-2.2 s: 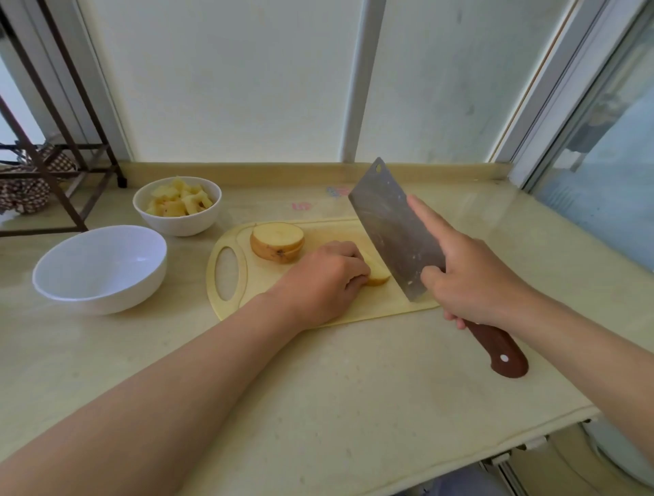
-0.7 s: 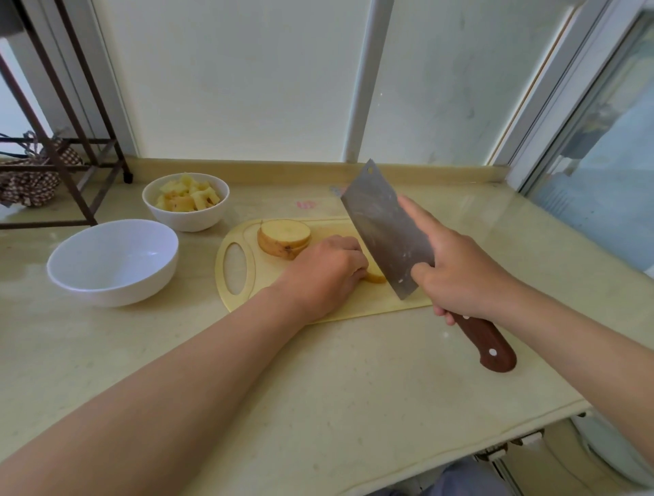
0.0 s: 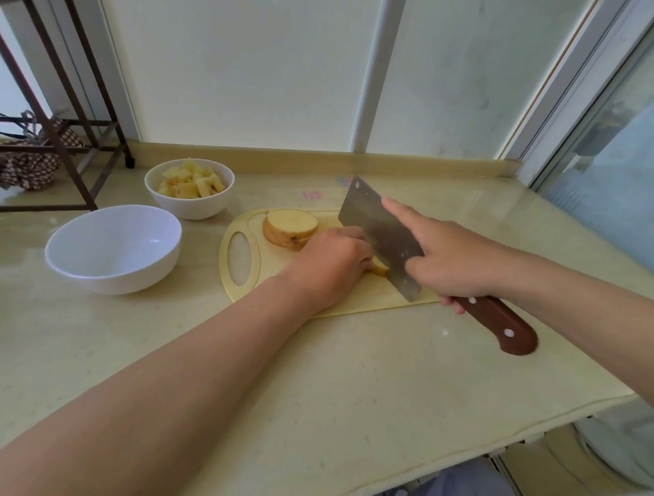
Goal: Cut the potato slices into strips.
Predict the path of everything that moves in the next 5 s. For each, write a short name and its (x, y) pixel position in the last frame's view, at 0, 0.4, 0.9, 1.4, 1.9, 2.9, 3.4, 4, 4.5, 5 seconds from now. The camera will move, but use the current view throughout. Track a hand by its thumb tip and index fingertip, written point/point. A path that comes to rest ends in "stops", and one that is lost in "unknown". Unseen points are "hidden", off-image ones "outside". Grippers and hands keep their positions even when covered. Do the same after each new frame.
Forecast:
cleaver with brown wooden handle: (400, 251) (385, 237) (421, 241) (410, 239) (407, 242) (458, 234) (458, 232) (457, 232) (468, 228) (461, 230)
yellow potato slice: (376, 265) (376, 265) (376, 265) (376, 265) (377, 252) (414, 269) (400, 270) (398, 269) (438, 279) (420, 274)
left hand: (368, 261)/(363, 266) (369, 261)/(364, 267) (364, 258)/(362, 259) (344, 214)/(364, 223) (371, 213)/(379, 214) (406, 249)/(406, 249) (398, 284)/(380, 246) (385, 274)/(370, 261) (447, 286)/(424, 273) (434, 289)/(420, 254)
right hand: (414, 256)/(376, 189) (404, 243)/(366, 179) (439, 247)/(408, 180) (419, 254)/(401, 210) (416, 256)/(406, 211) (459, 248)/(465, 211) (460, 248)/(454, 215) (459, 249)/(450, 216) (467, 246)/(464, 222) (464, 247)/(456, 220)

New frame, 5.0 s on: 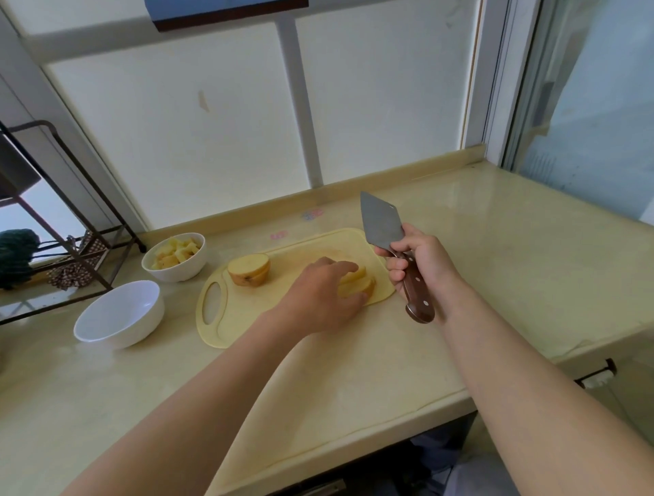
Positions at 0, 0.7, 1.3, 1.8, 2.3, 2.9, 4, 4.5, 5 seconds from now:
cleaver with brown wooden handle: (387, 235) (376, 255) (359, 255) (353, 262) (341, 261) (345, 260) (328, 267) (374, 242) (377, 263)
yellow potato slice: (356, 282) (330, 269) (329, 272) (322, 274) (322, 274) (322, 274) (322, 274) (322, 274) (321, 269)
left hand: (366, 294)/(356, 265) (335, 279)/(328, 255) (331, 280)/(329, 267) (325, 281)/(320, 282) (324, 281)/(320, 282) (315, 280)/(316, 283) (313, 280)/(312, 287) (314, 282)/(306, 270) (330, 279)/(313, 242)
right hand: (393, 249)/(381, 227) (390, 253)/(357, 208) (376, 259)/(333, 213) (371, 271)/(333, 215) (354, 261)/(316, 216) (365, 272)/(325, 212) (342, 273)/(300, 227) (387, 246)/(373, 208) (384, 269)/(372, 230)

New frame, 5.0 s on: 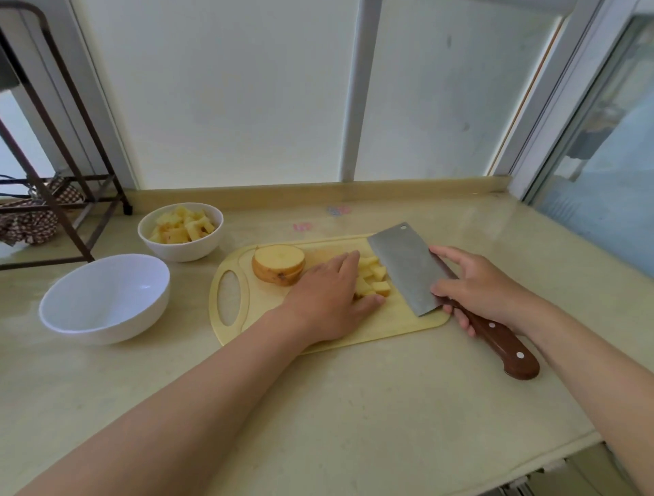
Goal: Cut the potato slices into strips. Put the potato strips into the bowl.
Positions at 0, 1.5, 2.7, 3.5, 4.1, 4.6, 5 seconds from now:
cleaver with brown wooden handle: (426, 281) (416, 298) (354, 276) (172, 286) (219, 264) (319, 213) (386, 255)
yellow potato slice: (369, 278) (379, 276) hidden hidden (116, 303) stops
left hand: (383, 292)/(359, 245) (367, 283)/(362, 262) (367, 251)/(349, 251) (145, 245)/(159, 246) (104, 258)/(127, 261) (185, 226)/(197, 217) (323, 224)/(367, 239)
right hand: (437, 291)/(424, 244) (423, 305)/(408, 260) (361, 275)/(342, 235) (184, 282)/(156, 240) (242, 262)/(211, 228) (329, 226)/(313, 191) (397, 261)/(390, 227)

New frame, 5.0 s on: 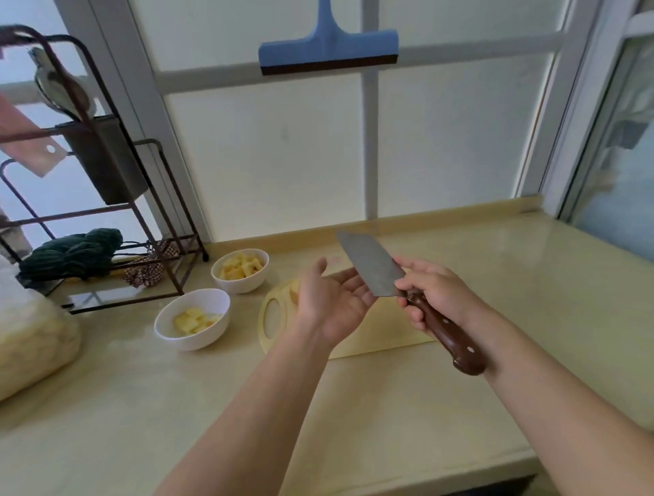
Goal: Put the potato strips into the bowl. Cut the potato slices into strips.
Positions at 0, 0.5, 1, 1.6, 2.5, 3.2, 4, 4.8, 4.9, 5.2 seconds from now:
cleaver with brown wooden handle: (386, 278) (404, 289) (403, 291) (403, 290) (433, 276) (449, 275) (415, 287) (403, 293) (387, 283) (401, 278)
yellow potato slice: (295, 289) (295, 289) (320, 284) (319, 281) (405, 329) (385, 300) (374, 304) stops
left hand: (333, 258)/(370, 267) (329, 294)/(319, 259) (327, 300)/(321, 263) (325, 300)/(316, 262) (391, 346)/(392, 305) (400, 308)/(378, 296) (384, 310)/(389, 308) (381, 308)/(383, 312) (381, 311)/(381, 315) (373, 309)/(375, 312)
right hand: (395, 283)/(389, 256) (416, 295)/(410, 262) (413, 299)/(405, 263) (414, 297)/(408, 263) (438, 285)/(440, 266) (464, 273)/(438, 234) (430, 292)/(409, 272) (416, 296)/(371, 251) (404, 286)/(360, 240) (415, 292)/(387, 234)

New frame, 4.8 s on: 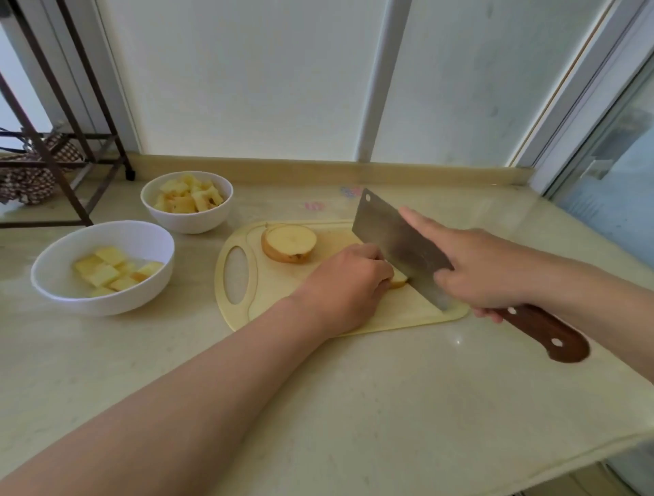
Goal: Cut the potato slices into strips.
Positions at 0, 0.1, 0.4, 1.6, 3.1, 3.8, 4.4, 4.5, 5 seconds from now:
cleaver with brown wooden handle: (422, 261) (401, 245) (425, 242) (406, 236) (435, 245) (435, 254) (463, 258) (462, 258) (447, 265)
left hand: (387, 276)/(385, 280) (387, 279)/(382, 284) (376, 275)/(376, 279) (372, 272)/(368, 280) (365, 274)/(365, 277) (352, 218)/(380, 228) (386, 282)/(398, 241) (388, 282)/(394, 247) (382, 283)/(368, 240)
right hand: (437, 266)/(389, 200) (422, 252)/(373, 184) (437, 262)/(420, 180) (424, 256)/(404, 173) (445, 258)/(426, 189) (444, 268)/(430, 220) (480, 266)/(460, 197) (479, 266)/(458, 199) (474, 277)/(434, 206)

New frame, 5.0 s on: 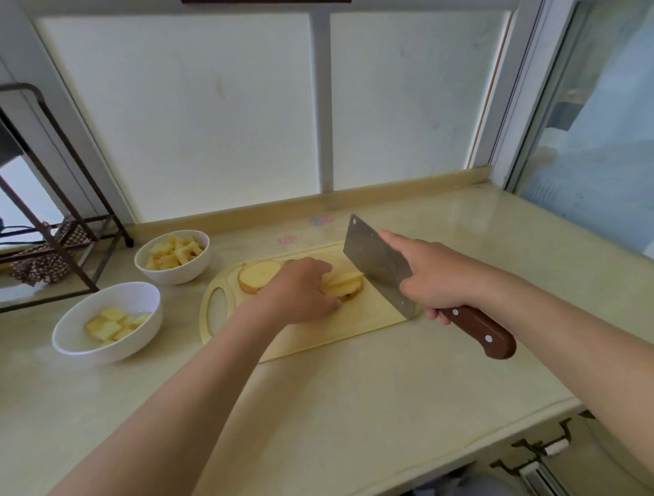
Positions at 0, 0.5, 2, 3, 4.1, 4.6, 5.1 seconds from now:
cleaver with brown wooden handle: (392, 273) (378, 272) (386, 290) (369, 285) (362, 281) (344, 286) (375, 248)
left hand: (341, 298)/(329, 263) (342, 289)/(330, 274) (340, 294)/(334, 295) (337, 292)/(332, 293) (325, 291)/(330, 295) stops
right hand: (414, 280)/(373, 224) (404, 276)/(357, 221) (404, 297)/(363, 236) (385, 294)/(345, 231) (378, 294)/(345, 225) (362, 291)/(310, 239) (385, 262)/(367, 197)

